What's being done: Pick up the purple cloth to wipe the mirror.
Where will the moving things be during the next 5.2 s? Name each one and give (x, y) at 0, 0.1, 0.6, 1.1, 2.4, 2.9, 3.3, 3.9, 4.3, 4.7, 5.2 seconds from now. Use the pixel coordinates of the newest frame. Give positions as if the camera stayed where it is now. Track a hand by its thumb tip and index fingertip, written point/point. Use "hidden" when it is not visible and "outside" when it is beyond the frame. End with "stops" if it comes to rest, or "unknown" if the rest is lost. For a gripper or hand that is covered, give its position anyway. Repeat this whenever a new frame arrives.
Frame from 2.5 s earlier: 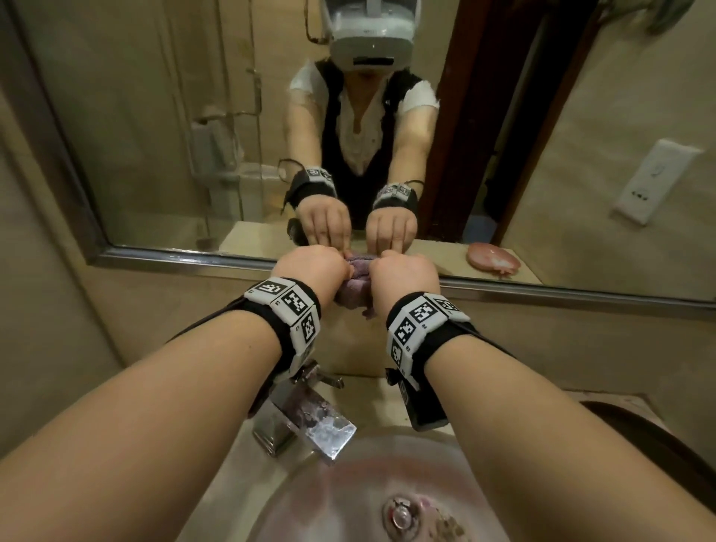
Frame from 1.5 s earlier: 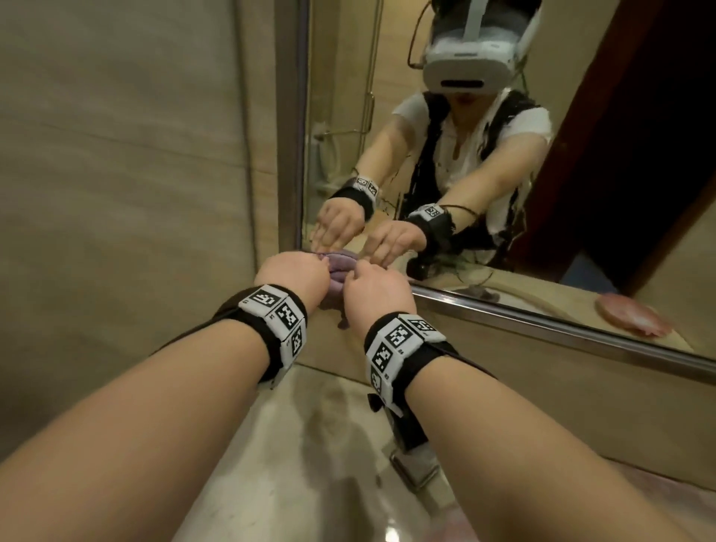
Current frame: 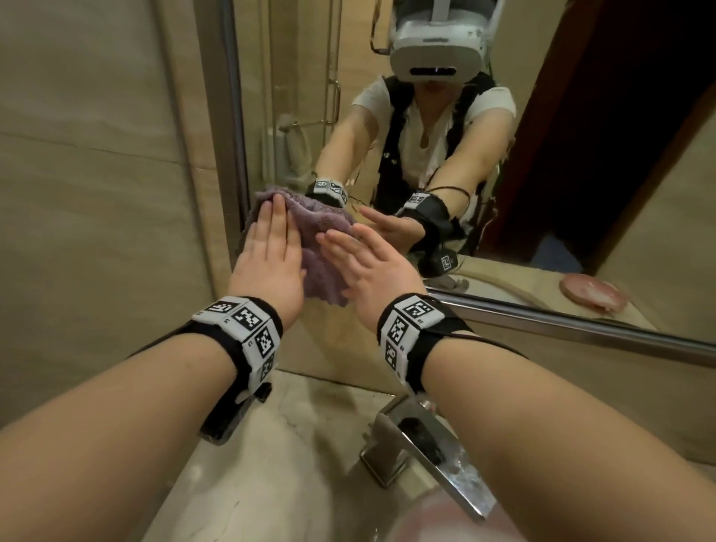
purple cloth: (311, 242) (332, 239) (475, 245) (630, 248) (430, 161) (285, 128) (319, 118) (537, 100) outside outside (518, 27)
left hand: (307, 258)/(286, 205) (327, 252)/(310, 197) (465, 265)/(479, 201) (622, 272)/(664, 210) (425, 192)/(410, 114) (295, 161)/(248, 75) (327, 153)/(283, 62) (520, 142)/(525, 31) (703, 140)/outside (701, 133)/outside (492, 84)/outside
right hand: (335, 284)/(315, 236) (355, 285)/(335, 235) (512, 318)/(484, 271) (636, 322)/(649, 265) (450, 225)/(427, 164) (308, 191)/(282, 125) (352, 180)/(324, 115) (555, 178)/(539, 99) outside outside (522, 118)/(510, 27)

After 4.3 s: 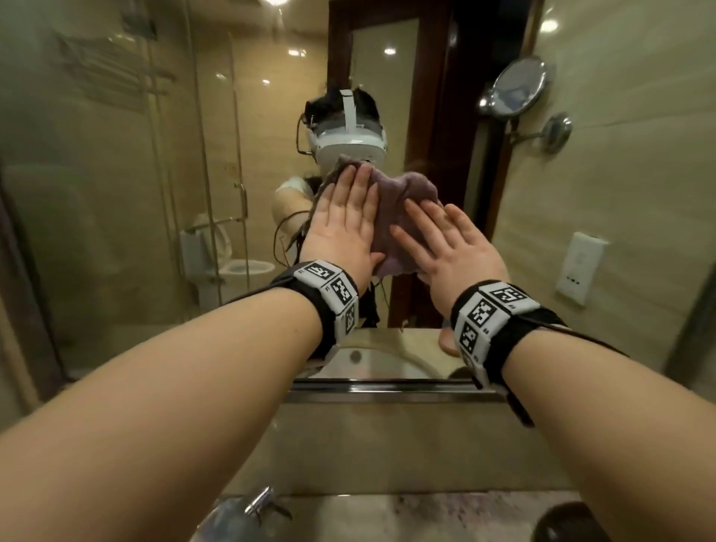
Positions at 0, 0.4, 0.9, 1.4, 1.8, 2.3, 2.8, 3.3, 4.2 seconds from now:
purple cloth: (387, 215) (390, 209) (229, 188) (51, 171) (51, 175) (206, 156) (411, 155) (412, 123) (190, 57)
left hand: (387, 243)/(367, 172) (383, 239)/(375, 166) (231, 222)/(204, 142) (65, 205)/outside (63, 209)/outside (212, 197)/(169, 111) (403, 194)/(389, 109) (410, 167)/(394, 76) (209, 123)/(152, 9)
right hand: (412, 265)/(389, 215) (408, 266)/(388, 210) (249, 244)/(221, 190) (69, 230)/(42, 171) (80, 232)/(43, 170) (229, 213)/(208, 157) (410, 199)/(413, 149) (402, 178)/(408, 119) (205, 108)/(178, 39)

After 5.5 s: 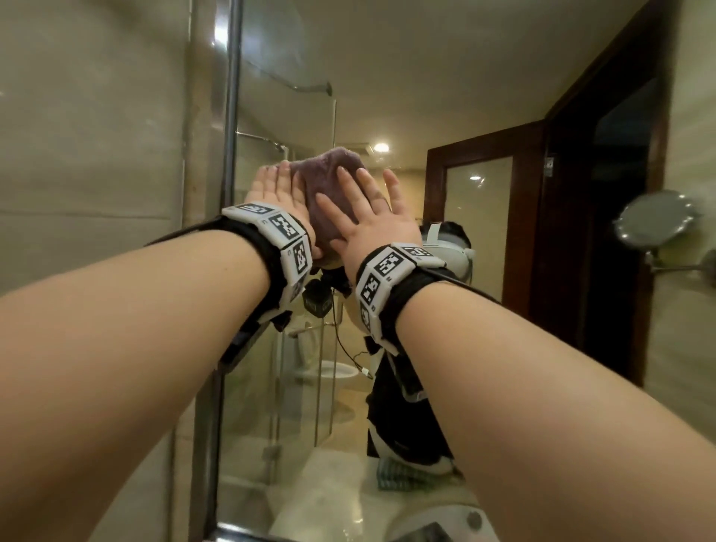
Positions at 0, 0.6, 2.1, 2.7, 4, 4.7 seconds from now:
purple cloth: (322, 198) (475, 175) (419, 153) (273, 183) (406, 171) (673, 148)
left hand: (323, 244)/(288, 170) (468, 225)/(451, 133) (422, 198)/(394, 122) (280, 229)/(249, 153) (409, 224)/(387, 138) (662, 207)/(647, 103)
right hand: (328, 235)/(317, 188) (484, 214)/(483, 161) (418, 195)/(424, 139) (275, 218)/(268, 169) (417, 208)/(412, 154) (685, 189)/(687, 129)

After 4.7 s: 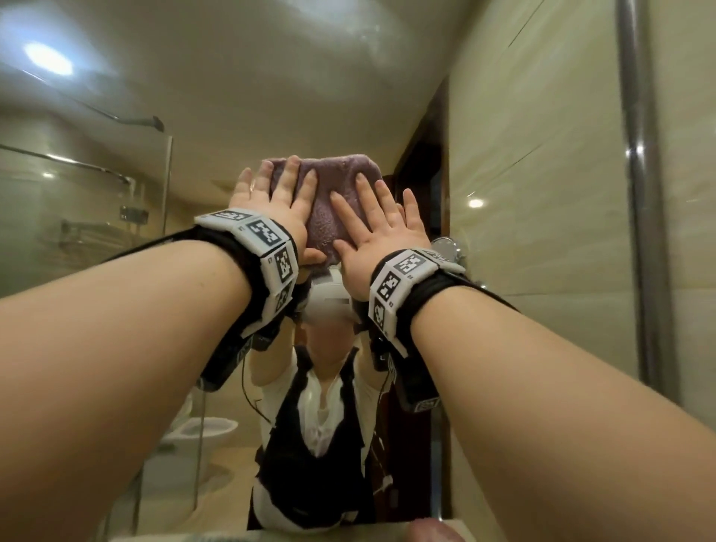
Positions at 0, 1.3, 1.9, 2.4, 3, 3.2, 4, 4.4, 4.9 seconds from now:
purple cloth: (327, 203) (585, 223) (366, 226) (216, 243) (301, 249) (372, 255) (614, 276) (560, 285) (389, 274)
left hand: (329, 252)/(309, 166) (573, 257)/(564, 188) (360, 277)/(347, 189) (217, 302)/(196, 207) (307, 302)/(280, 210) (378, 308)/(355, 216) (616, 321)/(603, 245) (555, 337)/(544, 253) (388, 330)/(364, 243)
right hand: (334, 237)/(333, 189) (583, 255)/(596, 208) (366, 267)/(376, 209) (214, 283)/(225, 225) (306, 287)/(309, 233) (380, 294)/(381, 241) (617, 312)/(617, 266) (564, 320)/(565, 270) (396, 314)/(393, 259)

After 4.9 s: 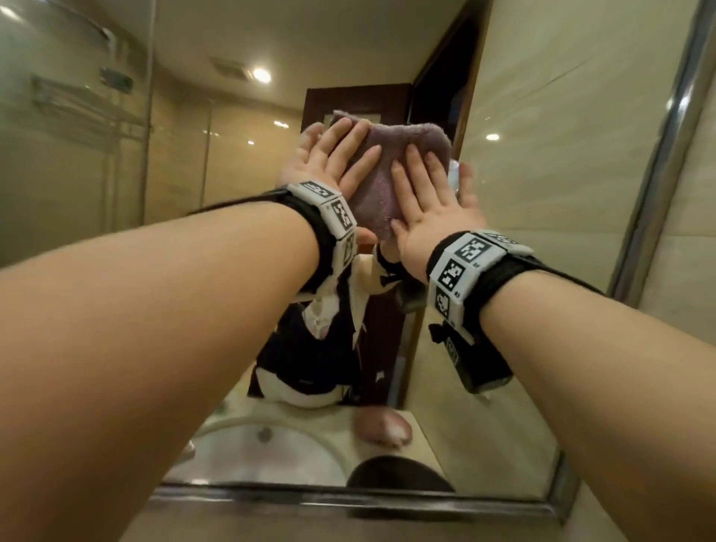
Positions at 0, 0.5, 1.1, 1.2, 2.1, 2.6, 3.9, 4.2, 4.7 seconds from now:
purple cloth: (388, 171) (233, 175) (284, 200) (303, 202) (589, 277) (558, 281) (248, 244) (268, 261) (344, 286)
left hand: (377, 229)/(368, 132) (237, 237)/(212, 135) (282, 256)/(267, 159) (299, 260)/(285, 162) (574, 325)/(590, 247) (542, 321)/(557, 247) (248, 302)/(224, 212) (259, 313)/(249, 225) (336, 336)/(335, 254)
right hand: (387, 214)/(395, 155) (239, 216)/(240, 153) (290, 243)/(293, 185) (307, 247)/(310, 189) (573, 312)/(594, 267) (548, 316)/(571, 267) (249, 289)/(261, 229) (270, 309)/(282, 248) (345, 330)/(355, 273)

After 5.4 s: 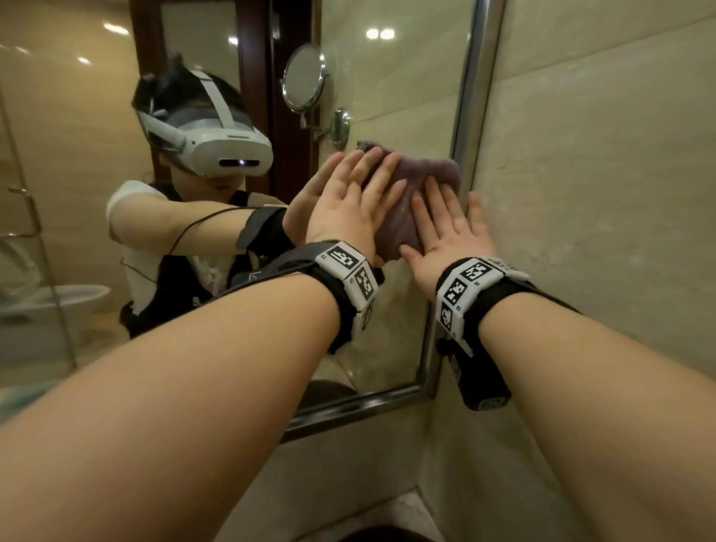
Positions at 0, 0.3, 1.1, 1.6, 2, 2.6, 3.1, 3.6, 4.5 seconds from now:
purple cloth: (407, 198) (415, 200) (252, 208) (56, 239) outside (195, 280) (394, 268) (405, 273) (161, 333)
left hand: (392, 252)/(405, 166) (401, 252)/(413, 165) (232, 250)/(228, 159) (33, 294)/outside outside (184, 322)/(164, 237) (373, 307)/(385, 238) (385, 310)/(402, 244) (131, 383)/(123, 307)
right hand: (399, 241)/(415, 186) (409, 242)/(425, 188) (264, 258)/(271, 184) (85, 302)/(70, 215) outside (214, 322)/(212, 255) (405, 303)/(404, 254) (414, 314)/(411, 262) (211, 395)/(163, 342)

